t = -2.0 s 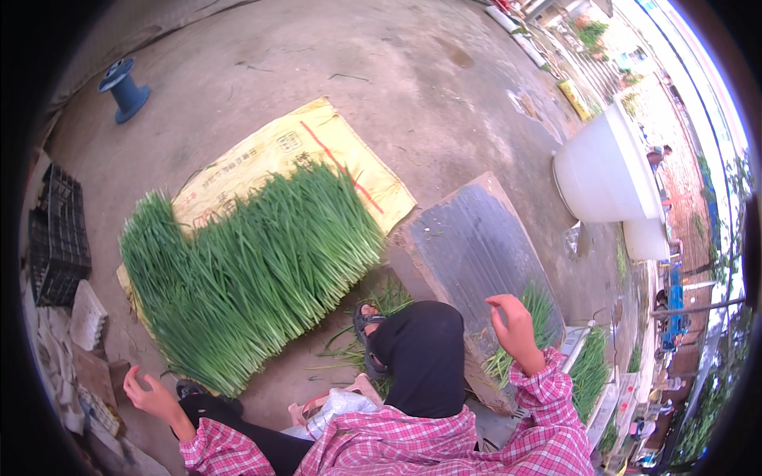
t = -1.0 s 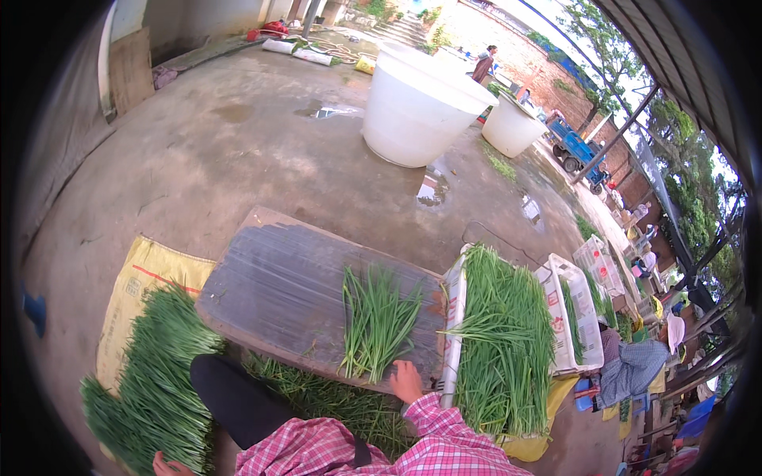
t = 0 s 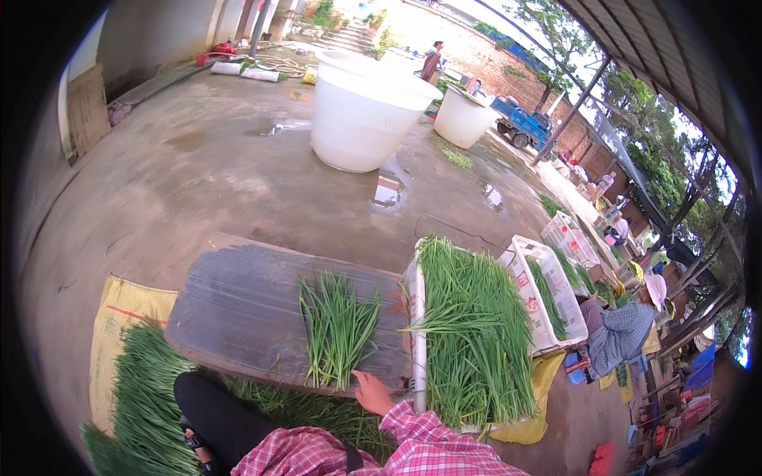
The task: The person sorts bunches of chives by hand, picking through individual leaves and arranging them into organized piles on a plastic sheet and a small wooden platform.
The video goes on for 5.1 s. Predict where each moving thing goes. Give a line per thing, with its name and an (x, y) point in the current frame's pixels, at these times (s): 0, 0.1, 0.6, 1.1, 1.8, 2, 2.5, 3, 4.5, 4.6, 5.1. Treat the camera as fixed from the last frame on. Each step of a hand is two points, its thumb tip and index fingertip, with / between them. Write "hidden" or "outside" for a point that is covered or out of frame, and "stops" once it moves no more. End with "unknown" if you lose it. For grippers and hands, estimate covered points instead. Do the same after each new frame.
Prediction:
right hand: (358, 390)/(355, 371) (357, 390)/(354, 371) (351, 388)/(348, 368) (351, 390)/(352, 370) (370, 417)/(373, 397) (375, 428)/(379, 410) (405, 461)/(410, 447) (405, 469)/(405, 460) (334, 378)/(355, 373) (337, 379)/(357, 373) (340, 383)/(358, 377)

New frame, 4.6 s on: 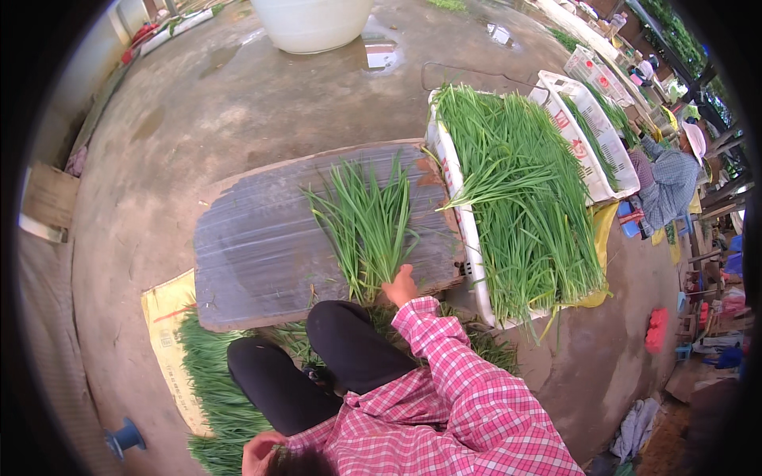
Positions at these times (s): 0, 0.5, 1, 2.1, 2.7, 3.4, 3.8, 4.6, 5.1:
bunch of green chives: (373, 230) (373, 230) (373, 230) (369, 225) (402, 231) (230, 402) (212, 463) outside outside
chive stalk with yellowed leaf: hidden hidden hidden hidden hidden hidden (209, 375) (230, 460) (285, 453)
left hand: (274, 451)/(274, 431) outside outside/(166, 442) outside (244, 431)/(243, 390) outside/(252, 391) (261, 475)/(223, 425) outside outside
right hand: (384, 285)/(404, 269) (389, 288)/(407, 273) (387, 277)/(400, 267) (387, 267)/(389, 269) (428, 283)/(416, 287) (354, 422)/(340, 404) (341, 437)/(323, 424) (327, 412)/(323, 412) outside/(292, 455)

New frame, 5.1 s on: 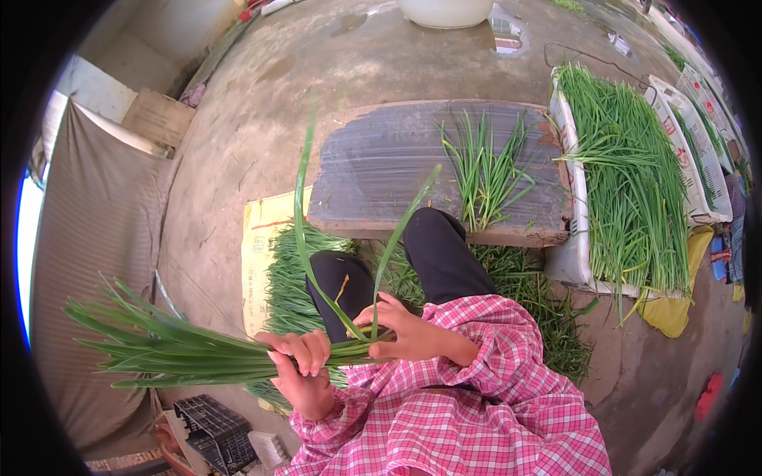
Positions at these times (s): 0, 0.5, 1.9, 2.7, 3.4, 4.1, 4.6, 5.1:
bunch of green chives: (220, 355) (221, 365) (226, 368) (227, 363) (235, 345) (335, 227) (334, 234) (332, 243)
small handful of green chives: (485, 176) (485, 176) (485, 176) (490, 171) (505, 166) (446, 176) (414, 202) (385, 218)
chive stalk with yellowed leaf: (352, 319) (380, 262) (443, 264) hidden hidden hidden hidden hidden
left hand: (265, 348)/(284, 352) (273, 359)/(295, 357) (194, 362)/(206, 358) (225, 350)/(239, 352) (243, 330)/(255, 331) (383, 252)/(385, 239) (395, 276)/(393, 247) (396, 288)/(403, 271)
right hand: (364, 352)/(356, 330) (366, 319)/(367, 327) (437, 309)/(434, 318) (484, 207)/(508, 207) (514, 210)/(516, 212) (478, 276)/(465, 278) (454, 300)/(443, 323) (436, 315)/(434, 341)

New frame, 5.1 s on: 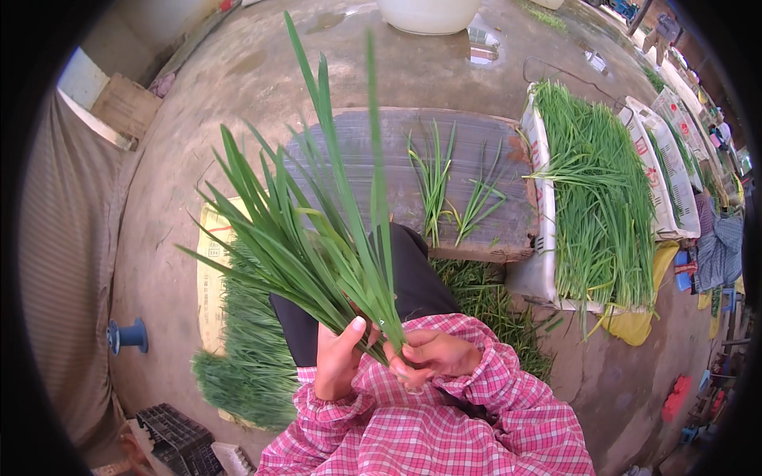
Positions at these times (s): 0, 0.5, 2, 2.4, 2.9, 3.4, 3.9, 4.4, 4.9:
bunch of green chives: (292, 264) (306, 273) (289, 278) (260, 296) (250, 318) (245, 319) (242, 336) (238, 336) (268, 304)
left hand: (361, 316)/(367, 295) (374, 341)/(380, 301) (372, 331)/(367, 319) (323, 308)/(314, 295) (342, 341)/(325, 319) (353, 341)/(336, 320) (290, 334)/(278, 318) (329, 350)/(311, 330) (354, 367)/(356, 338)
right hand: (403, 343)/(401, 370) (397, 359)/(396, 384) (389, 338)/(395, 329) (475, 332)/(481, 340) (417, 369)/(420, 334) (407, 350)/(410, 346) (486, 306)/(487, 291) (398, 369)/(385, 350) (396, 351)/(384, 323)

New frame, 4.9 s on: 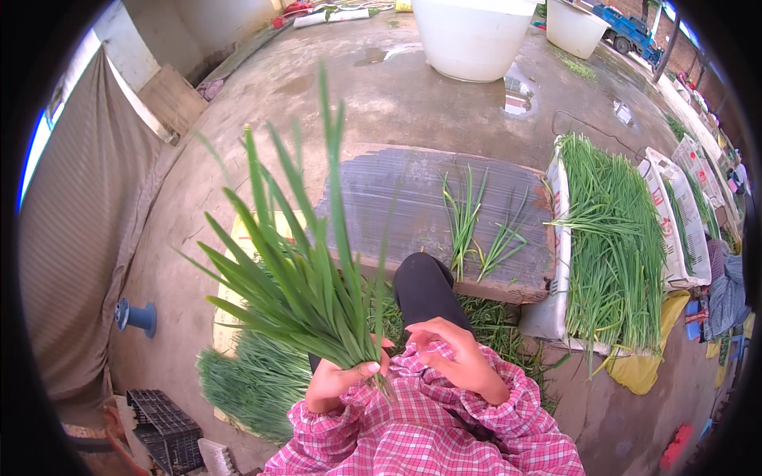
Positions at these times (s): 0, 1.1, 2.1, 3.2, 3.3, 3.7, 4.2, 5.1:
bunch of green chives: (312, 300) (379, 320) (380, 327) (400, 333) (399, 334) (402, 335) (403, 349) (419, 363)
left hand: (381, 365)/(385, 342) (367, 391)/(384, 373) (365, 405)/(389, 393) (377, 402)/(404, 393) (377, 403)/(404, 393) (374, 401)/(388, 395) (363, 408)/(364, 409) (369, 412)/(370, 414)
right hand: (419, 357)/(412, 331) (490, 333)/(495, 326) (418, 359)/(410, 345) (440, 328)/(431, 303) (441, 325)/(433, 307) (454, 317)/(451, 305) (462, 352)/(453, 338) (499, 298)/(492, 291)

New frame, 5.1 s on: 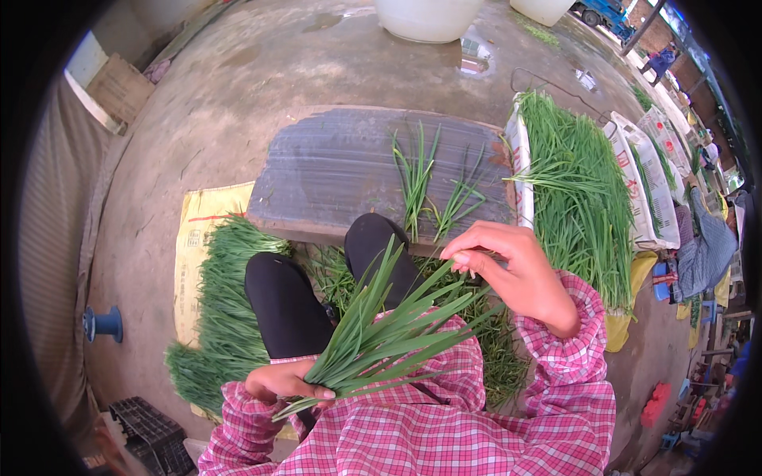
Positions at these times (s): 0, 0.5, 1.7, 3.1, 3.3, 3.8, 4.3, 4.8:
bunch of green chives: (375, 339) (386, 346) (362, 343) (330, 348) (330, 346) (312, 347) (315, 354) (314, 371)
left hand: (331, 395)/(332, 397) (333, 399)/(331, 404) (320, 400)/(327, 397) (307, 406)/(310, 389) (306, 405)/(311, 388) (296, 404)/(310, 388) (298, 409)/(316, 387) (300, 422)/(320, 392)
right hand: (461, 260)/(451, 252) (480, 266)/(471, 261) (511, 282)/(506, 274) (462, 272)/(451, 267) (465, 270)/(453, 265) (484, 360)/(484, 318) (472, 369)/(463, 360) (446, 320)/(428, 324)

